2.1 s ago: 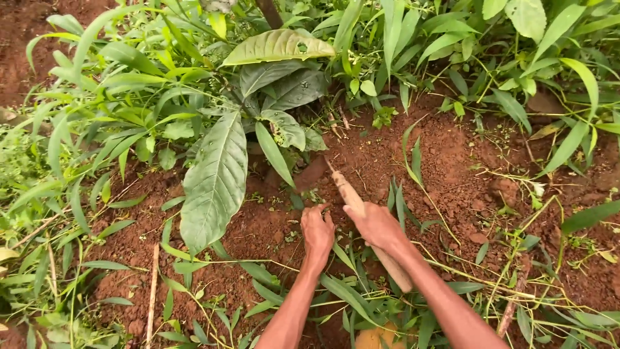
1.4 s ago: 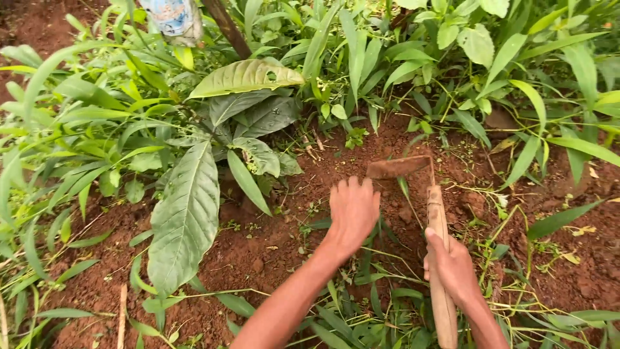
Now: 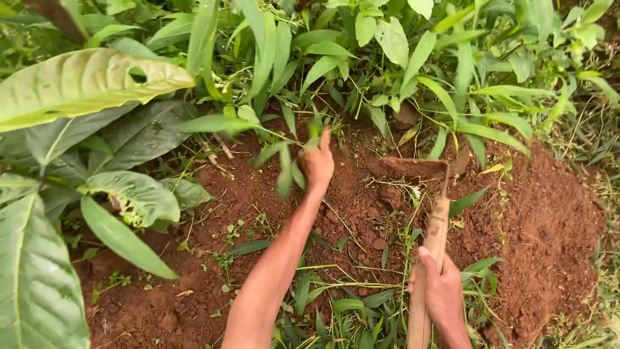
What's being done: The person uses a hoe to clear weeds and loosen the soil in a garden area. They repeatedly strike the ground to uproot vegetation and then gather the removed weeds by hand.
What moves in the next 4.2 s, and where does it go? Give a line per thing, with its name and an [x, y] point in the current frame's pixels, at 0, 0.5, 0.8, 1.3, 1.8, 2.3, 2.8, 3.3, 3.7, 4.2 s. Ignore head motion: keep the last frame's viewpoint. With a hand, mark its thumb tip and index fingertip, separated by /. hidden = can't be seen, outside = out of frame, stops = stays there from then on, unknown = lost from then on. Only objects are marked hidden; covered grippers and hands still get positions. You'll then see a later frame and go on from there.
wooden-handled hand hoe: [436, 233] [377, 181] [380, 182] [424, 156] [370, 184] [404, 169] [383, 223] [379, 238] [452, 246] [470, 243]
long-leaved grass weed: [281, 153] [292, 155] [290, 151] [293, 150] [301, 158] [304, 152] [314, 176] [275, 225] stops
small leafy weed clump: hidden hidden hidden hidden hidden hidden hidden hidden [389, 149] [377, 179]
left hand: [324, 132]/[330, 138] [325, 147]/[323, 148] [324, 148]/[326, 151] [324, 149]/[333, 153] [331, 161]/[337, 166] [332, 164]/[337, 166] [350, 200]/[339, 201] [367, 254]/[370, 265] [377, 195]/[384, 169] [365, 186]/[366, 181]
right hand: [422, 251]/[416, 262] [365, 191]/[371, 197] [369, 190]/[368, 199] [406, 171]/[401, 175] [354, 200]/[361, 208] [389, 185]/[385, 192] [373, 233]/[370, 240] [376, 243]/[370, 258] [442, 258]/[432, 268] [459, 252]/[447, 264]

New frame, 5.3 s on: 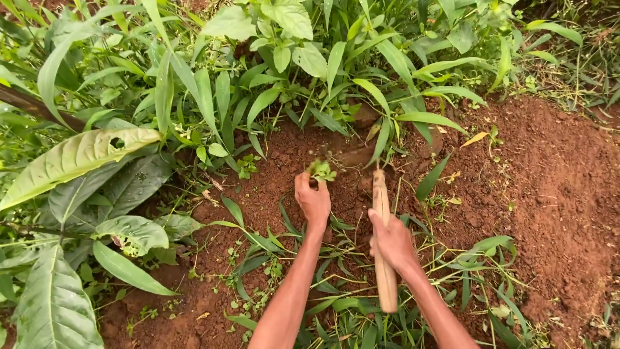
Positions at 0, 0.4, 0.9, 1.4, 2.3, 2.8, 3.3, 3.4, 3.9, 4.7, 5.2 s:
wooden-handled hand hoe: [381, 208] [400, 201] [376, 178] [395, 234] [467, 347] outside outside outside outside outside outside
small leafy weed clump: [321, 172] [347, 153] [344, 173] hidden hidden hidden hidden hidden hidden hidden hidden
pile of uprooted green weeds: [354, 310] [354, 310] [354, 310] [354, 310] outside outside outside outside outside outside outside
left hand: [320, 181]/[311, 172] [343, 158]/[334, 140] [333, 180]/[337, 172] [349, 249]/[349, 236] outside/[366, 335] outside outside outside outside outside outside
right hand: [374, 215]/[374, 226] [393, 212]/[390, 223] [365, 178]/[367, 191] [388, 244]/[390, 240] outside outside outside outside outside outside outside

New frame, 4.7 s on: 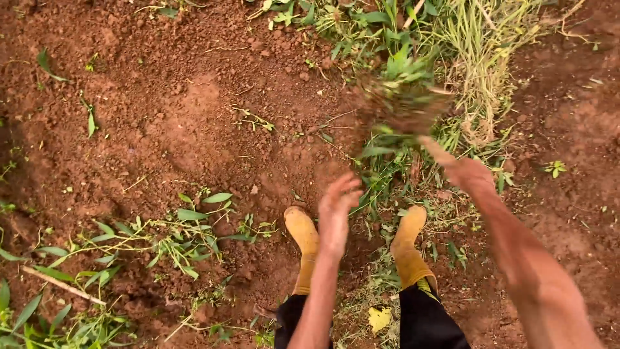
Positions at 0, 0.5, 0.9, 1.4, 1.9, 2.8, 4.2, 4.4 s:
wooden-handled hand hoe: [438, 153] [373, 144] [252, 62] [356, 61] [320, 91] [404, 143] [286, 68] [262, 75]
pile of uprooted green weeds: [397, 121] [418, 86] stops
left hand: [360, 191]/[355, 172] [369, 168]/[352, 178] [270, 66]/[238, 63] [350, 66]/[357, 45] [314, 82]/[327, 90] [399, 134]/[407, 130] [209, 60]/[211, 60] [190, 67]/[189, 61]
right hand: [453, 177]/[451, 173] [386, 166]/[395, 166] [286, 80]/[295, 91] [361, 73]/[373, 88] [324, 98]/[327, 92] [409, 153]/[421, 148] [293, 108]/[297, 95] [258, 99]/[270, 100]

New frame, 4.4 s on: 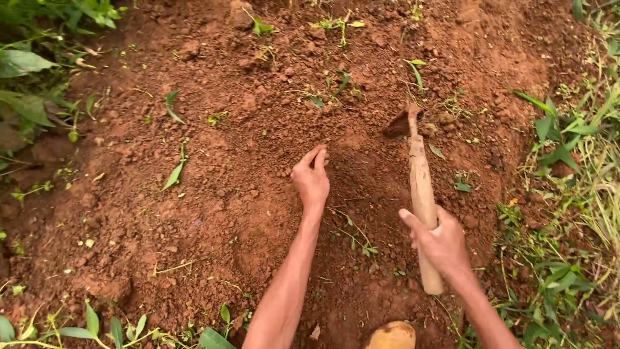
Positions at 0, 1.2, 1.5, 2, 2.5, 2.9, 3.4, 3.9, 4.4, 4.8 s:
wooden-handled hand hoe: [421, 189] [374, 119] [434, 156] [433, 143] [522, 109] [497, 128] [509, 132] [484, 177] [588, 252] [469, 195]
left hand: [325, 153]/[324, 148] [384, 201]/[380, 191] [358, 179]/[359, 173] [345, 186]/[346, 178] [453, 172]/[452, 163] [445, 164]/[441, 159] [457, 148]/[451, 135] [455, 152]/[456, 135] [541, 256]/[549, 221] [463, 211]/[455, 169]
right hand: [408, 216]/[415, 222] [379, 126]/[369, 139] [432, 169]/[434, 175] [439, 162]/[437, 172] [525, 116]/[512, 130] [500, 146]/[499, 157] [508, 141]/[503, 151] [506, 207]/[507, 185] outside [505, 214]/[493, 201]

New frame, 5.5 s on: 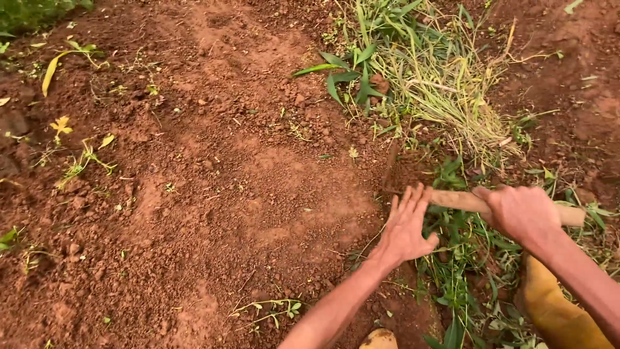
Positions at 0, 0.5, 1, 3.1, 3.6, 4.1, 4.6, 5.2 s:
wooden-handled hand hoe: [460, 201] [286, 149] [456, 119] outside outside outside outside outside
left hand: [434, 236]/[428, 188] [288, 181]/[255, 146] [425, 172]/[418, 125] unknown
right hand: [482, 205]/[480, 189] [313, 151]/[316, 145] [481, 113]/[490, 116] outside outside outside outside outside

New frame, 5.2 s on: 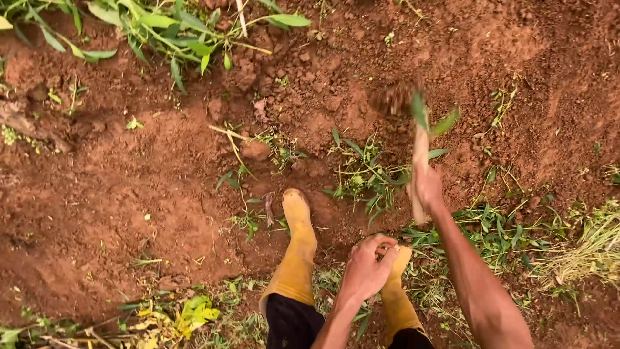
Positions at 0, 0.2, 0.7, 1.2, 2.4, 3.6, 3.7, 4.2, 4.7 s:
wooden-handled hand hoe: [420, 150] [418, 199] [330, 26] [258, 148] [304, 127] [349, 45] [357, 89] [384, 38] [368, 136]
tangle of leafy weed stems: [174, 34] [174, 34] [174, 34] [173, 76] [174, 103] stops
left hand: [396, 248]/[395, 245] [389, 245]/[390, 243] [322, 213]/[324, 218] [234, 199]/[237, 198] [271, 219]/[270, 212] [295, 214]/[296, 209] [300, 212]/[301, 207] [335, 192]/[333, 188] [338, 191]/[338, 186]
right hand: [415, 163]/[407, 175] [418, 212]/[414, 226] [322, 53]/[320, 69] [262, 164]/[269, 171] [303, 155]/[309, 164] [345, 67]/[343, 83] [353, 109]/[352, 122] [380, 68]/[367, 86] [365, 147]/[366, 166]

